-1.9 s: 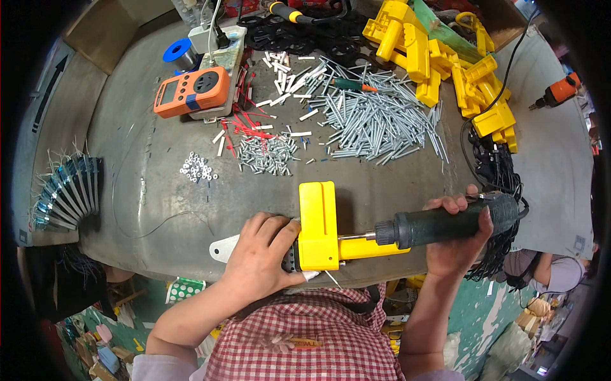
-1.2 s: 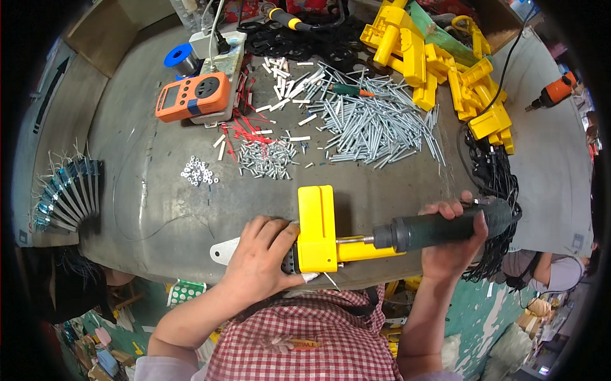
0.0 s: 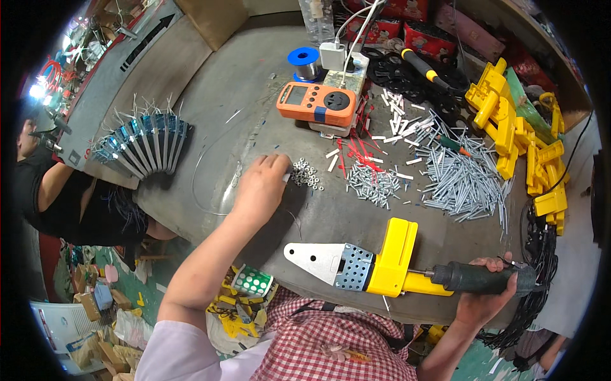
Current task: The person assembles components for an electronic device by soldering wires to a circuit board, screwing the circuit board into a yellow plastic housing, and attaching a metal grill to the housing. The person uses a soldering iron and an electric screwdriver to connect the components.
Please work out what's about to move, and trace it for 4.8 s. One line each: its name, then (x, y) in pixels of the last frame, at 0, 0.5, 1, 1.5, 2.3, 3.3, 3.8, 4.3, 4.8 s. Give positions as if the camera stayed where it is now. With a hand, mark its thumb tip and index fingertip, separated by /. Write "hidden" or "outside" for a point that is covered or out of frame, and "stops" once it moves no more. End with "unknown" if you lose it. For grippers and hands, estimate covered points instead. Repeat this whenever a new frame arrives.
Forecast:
dark green electric screwdriver: (477, 278) (476, 279) (478, 282) (483, 282) (480, 308) (468, 303) stops
left hand: (283, 179)/(286, 165) (341, 263)/(343, 253) (346, 266)/(346, 257) (349, 267)/(357, 255) (357, 289)/(361, 250) (290, 192)/(290, 177) (286, 187)/(298, 176) (322, 263)/(322, 255) (337, 282)/(335, 276)
right hand: (514, 275)/(509, 252) (512, 274)/(508, 252) (514, 280)/(510, 259) (518, 281)/(514, 260) (513, 310)/(515, 285) (503, 305)/(503, 279) (506, 302)/(504, 277) (504, 302)/(502, 278) (502, 303)/(499, 281)

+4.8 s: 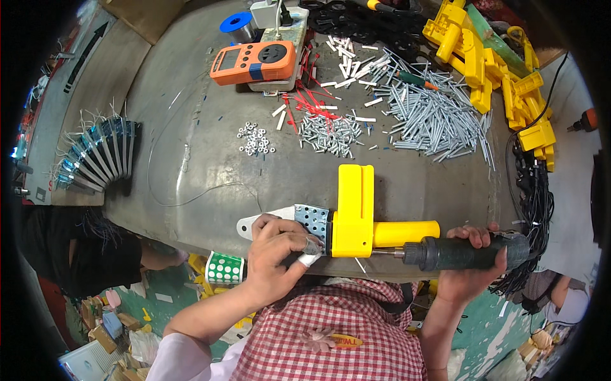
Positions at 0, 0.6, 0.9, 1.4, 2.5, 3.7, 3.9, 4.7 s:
dark green electric screwdriver: (462, 253) (465, 250) (465, 250) (462, 251) (467, 255) (476, 216) stops
left hand: (312, 253)/(306, 247) (312, 254)/(310, 239) (309, 258)/(316, 240) (307, 254)/(303, 247) (317, 254)/(315, 246) (310, 236)/(315, 219) (309, 236)/(312, 220) (306, 235)/(308, 219)
right hand: (504, 249)/(496, 224) (508, 246)/(500, 220) (508, 246)/(500, 220) (505, 247)/(497, 219) (509, 254)/(502, 230) (523, 209)/(508, 177) (520, 210)/(505, 179) (526, 222)/(505, 181)

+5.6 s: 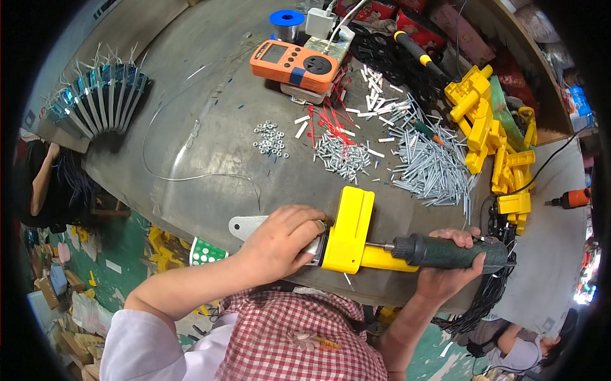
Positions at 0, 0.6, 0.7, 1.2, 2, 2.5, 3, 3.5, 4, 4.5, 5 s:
dark green electric screwdriver: (449, 253) (449, 252) (449, 252) (479, 259) (480, 248) stops
yellow housing with metal grill and plate: (343, 250) (344, 249) (344, 249) (345, 249) (338, 256) (289, 226) (289, 239) (321, 249) (337, 243) (345, 247) (345, 247)
small white indicator light: hidden hidden hidden hidden hidden hidden hidden hidden (396, 186) (401, 221) (369, 241)
left hand: (305, 250)/(319, 229) (308, 241)/(321, 226) (306, 241)/(321, 225) (301, 238)/(307, 213) (311, 267)/(316, 227) (270, 252)/(259, 200) (273, 249)/(277, 205) (310, 255)/(314, 205) (322, 250)/(322, 196) (317, 266)/(328, 211) (319, 258)/(330, 196)
right hand: (483, 254)/(478, 231) (486, 252)/(478, 232) (485, 251)/(478, 231) (510, 254)/(503, 238) (376, 261)/(378, 251) (377, 263)/(380, 256) (385, 224)/(388, 215) (515, 117)/(513, 116) (411, 191)/(411, 184) (404, 230)/(407, 219) (379, 248)/(378, 242)

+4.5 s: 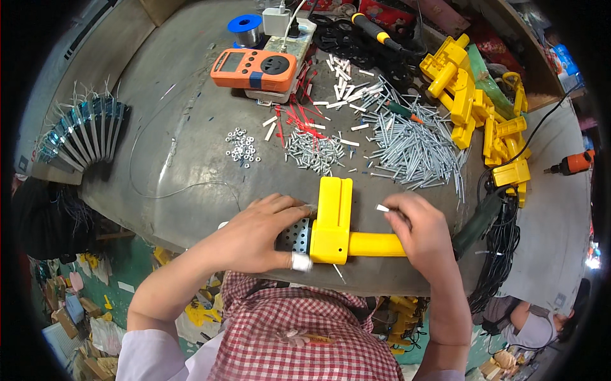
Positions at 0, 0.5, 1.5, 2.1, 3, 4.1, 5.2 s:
dark green electric screwdriver: (475, 225) (475, 225) (486, 247) (517, 259) (451, 239) (442, 235) (485, 212)
yellow housing with metal grill and plate: (329, 241) (330, 241) (318, 243) (330, 243) (325, 246) (329, 245) (306, 243)
small white indicator light: (383, 209) (351, 233) hidden hidden hidden hidden hidden
left hand: (302, 263)/(308, 207) (304, 256)/(308, 192) (239, 181)/(246, 167) (285, 240)/(284, 228) (289, 234)/(283, 226) (293, 236)/(285, 229) (284, 261)/(287, 209)
right hand: (388, 217)/(389, 206) (363, 239)/(361, 234) (483, 247)/(490, 233) (559, 297)/(551, 223) (493, 235)/(482, 205) (480, 234)/(472, 208) (491, 190)/(485, 183)

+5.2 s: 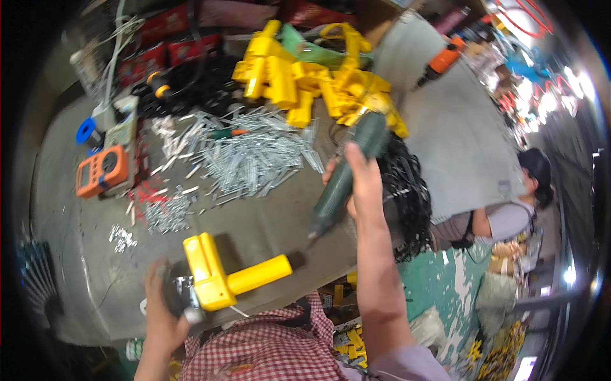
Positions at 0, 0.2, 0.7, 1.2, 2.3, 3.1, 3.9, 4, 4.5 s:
dark green electric screwdriver: (347, 173) (347, 174) (326, 172) stops
yellow housing with metal grill and plate: (214, 289) (201, 286) (207, 280) (210, 305) stops
black power cord: hidden hidden (403, 214) hidden (296, 205) (295, 201) (303, 199) (312, 197) (312, 195)
white insulating sleeve: hidden hidden hidden hidden (167, 262) hidden hidden (225, 235) (221, 247)
white insulating sleeve: (127, 209) (127, 209) (127, 209) (127, 209) (127, 209) (127, 209) (127, 209) (127, 209) (142, 223)
left hand: (203, 312)/(175, 271) (190, 319)/(174, 280) (194, 316)/(186, 294) (227, 275)/(235, 254) (179, 265)/(170, 259) (189, 276)/(176, 265) (202, 264)/(197, 253) (167, 236)/(159, 224) (151, 237)/(146, 221)
right hand: (345, 149)/(342, 146) (353, 168)/(366, 155) (408, 198)/(407, 187) (308, 200)/(311, 162) (213, 268)/(213, 260) (219, 255)/(217, 248) (225, 259)/(214, 235) (231, 243)/(221, 226) (224, 237)/(223, 239)

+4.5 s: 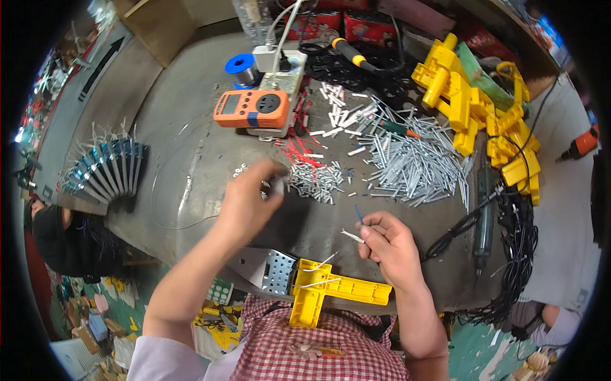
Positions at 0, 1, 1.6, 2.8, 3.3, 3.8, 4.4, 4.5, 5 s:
black power cord: (460, 227) (463, 225) (460, 227) (456, 224) (458, 227) (460, 227) (453, 227) (452, 229) (447, 236)
white insulating sleeve: (353, 236) (351, 272) (339, 273) hidden hidden hidden hidden hidden hidden
white insulating sleeve: (285, 178) (335, 241) (335, 247) (341, 249) hidden hidden hidden hidden hidden
short red wire: hidden hidden hidden hidden hidden (286, 181) (331, 222) (331, 221) (317, 240)
left hand: (281, 193)/(282, 177) (326, 243)/(323, 229) (326, 251)/(324, 235) (316, 253)/(325, 238) (266, 214)/(273, 201) (269, 200)/(272, 184) (330, 241)/(327, 201) (316, 230)/(317, 215) (304, 246)/(303, 237)
right hand: (362, 228)/(358, 229) (352, 252)/(356, 246) (345, 255)/(352, 251) (350, 256)/(347, 245) (343, 237)/(345, 232) (349, 226)/(343, 227) (345, 221)/(344, 215) (351, 219)/(349, 209) (341, 256)/(340, 251)

